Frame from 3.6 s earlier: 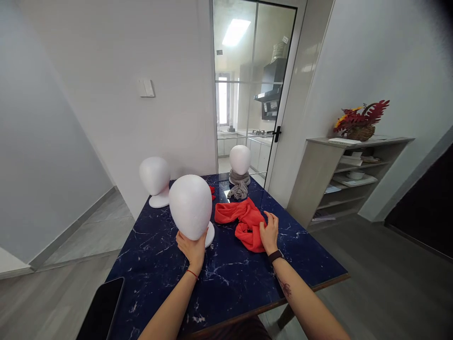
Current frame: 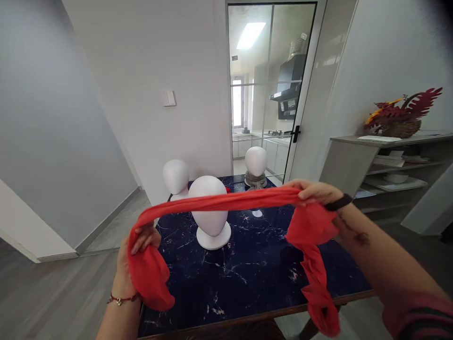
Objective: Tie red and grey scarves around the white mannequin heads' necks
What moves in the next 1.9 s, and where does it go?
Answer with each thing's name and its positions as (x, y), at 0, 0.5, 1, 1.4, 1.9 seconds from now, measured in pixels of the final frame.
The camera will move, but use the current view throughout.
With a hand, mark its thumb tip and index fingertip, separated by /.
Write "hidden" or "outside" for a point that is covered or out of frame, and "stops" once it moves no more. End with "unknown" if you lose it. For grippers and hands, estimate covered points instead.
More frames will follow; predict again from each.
coral red scarf: (234, 200) (228, 151) (244, 196) (246, 222) (232, 248)
left hand: (143, 223)/(134, 229) (160, 193)/(159, 186) (179, 212)/(182, 206) (194, 235)/(198, 232) (213, 245)/(215, 241)
right hand: (294, 203)/(275, 202) (273, 134)/(274, 135) unknown

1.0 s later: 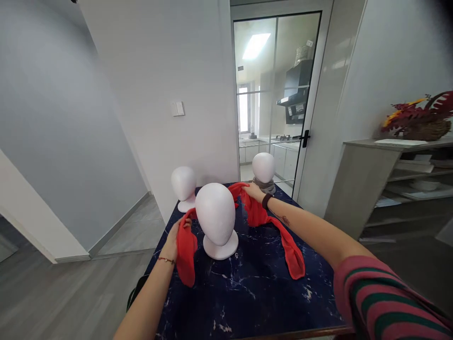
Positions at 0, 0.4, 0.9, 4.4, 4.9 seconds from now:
coral red scarf: (251, 204) (254, 231) (240, 258) (194, 252) (213, 249)
left hand: (187, 219)/(189, 212) (201, 243)/(205, 239) (220, 254)/(222, 250) unknown

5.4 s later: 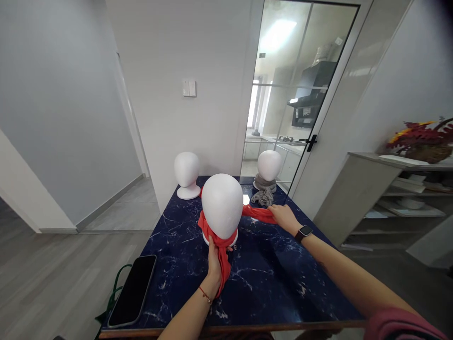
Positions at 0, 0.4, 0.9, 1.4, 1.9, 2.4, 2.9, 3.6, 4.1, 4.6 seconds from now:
coral red scarf: (222, 244) (223, 240) (229, 241) (224, 241) (224, 244) (227, 250) (232, 252) (228, 251) stops
left hand: (211, 235)/(227, 242) (216, 234)/(226, 241) (228, 237)/(232, 237) (215, 251)/(211, 241) (219, 251)/(221, 254) (224, 256)/(228, 257) (237, 258)/(238, 263) (224, 268)/(219, 254) (227, 249)/(222, 250) (228, 250)/(227, 245)
right hand: (272, 215)/(268, 215) (281, 219)/(273, 213) (248, 252)/(241, 243) (230, 254)/(228, 243) (227, 258)/(225, 246) (237, 270)/(233, 263) (240, 262)/(235, 265) (240, 263)/(236, 263) (240, 270)/(234, 269) (231, 257)/(225, 244)

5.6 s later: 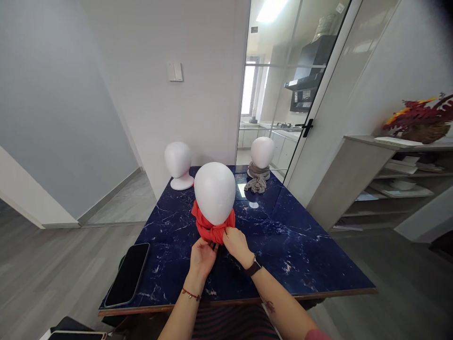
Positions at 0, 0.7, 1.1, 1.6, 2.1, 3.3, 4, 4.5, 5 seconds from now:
coral red scarf: (214, 230) (216, 229) (215, 229) (215, 229) (213, 231) (215, 239) (217, 240) (217, 236) (221, 235)
left hand: (210, 243)/(209, 234) (222, 239)/(219, 231) (222, 239)/(218, 236) (214, 240)/(213, 239) (209, 242)/(208, 242) (214, 244)/(218, 244) (195, 215)/(195, 208) (200, 215)/(200, 208) (203, 219)/(201, 210)
right hand: (225, 230)/(224, 239) (225, 226)/(226, 235) (233, 227)/(232, 221) (232, 226)/(233, 223) (234, 224)/(234, 224) (217, 252)/(214, 253) (235, 219)/(231, 223) (235, 208)/(227, 206) (229, 213)/(227, 212)

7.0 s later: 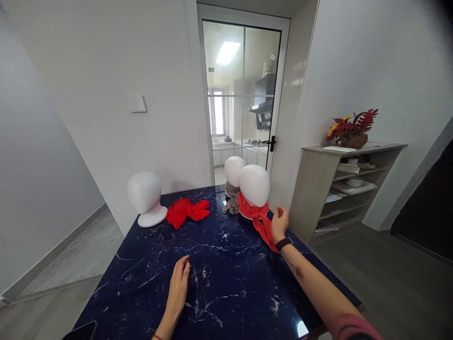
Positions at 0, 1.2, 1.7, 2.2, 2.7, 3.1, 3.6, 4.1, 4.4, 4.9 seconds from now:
bright red scarf: (188, 212) (188, 212) (188, 212) (188, 212) (188, 212) (188, 212) (188, 212) (188, 212) (171, 210) (171, 212)
left hand: (188, 264)/(190, 255) (189, 274)/(193, 274) (188, 274)/(192, 275) (186, 276)/(192, 276) (171, 271)/(167, 260) (156, 248)/(153, 240) (160, 213)/(140, 213) (159, 213)/(142, 212) (160, 213)/(142, 212) (161, 212)/(146, 213)

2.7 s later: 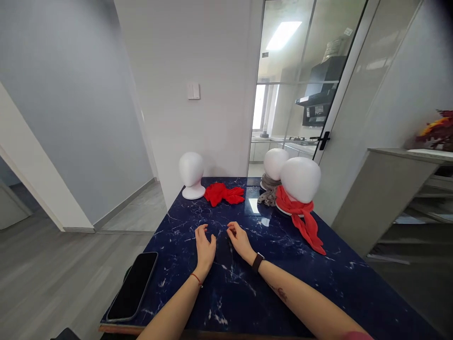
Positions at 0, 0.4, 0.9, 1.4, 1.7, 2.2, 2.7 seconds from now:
left hand: (211, 234)/(208, 225) (198, 215)/(196, 207) (201, 189)/(185, 185) (199, 189)/(186, 185) stops
right hand: (229, 229)/(227, 225) (225, 201)/(227, 189) (216, 204)/(216, 193) (217, 202)/(219, 198) (220, 202)/(222, 199) stops

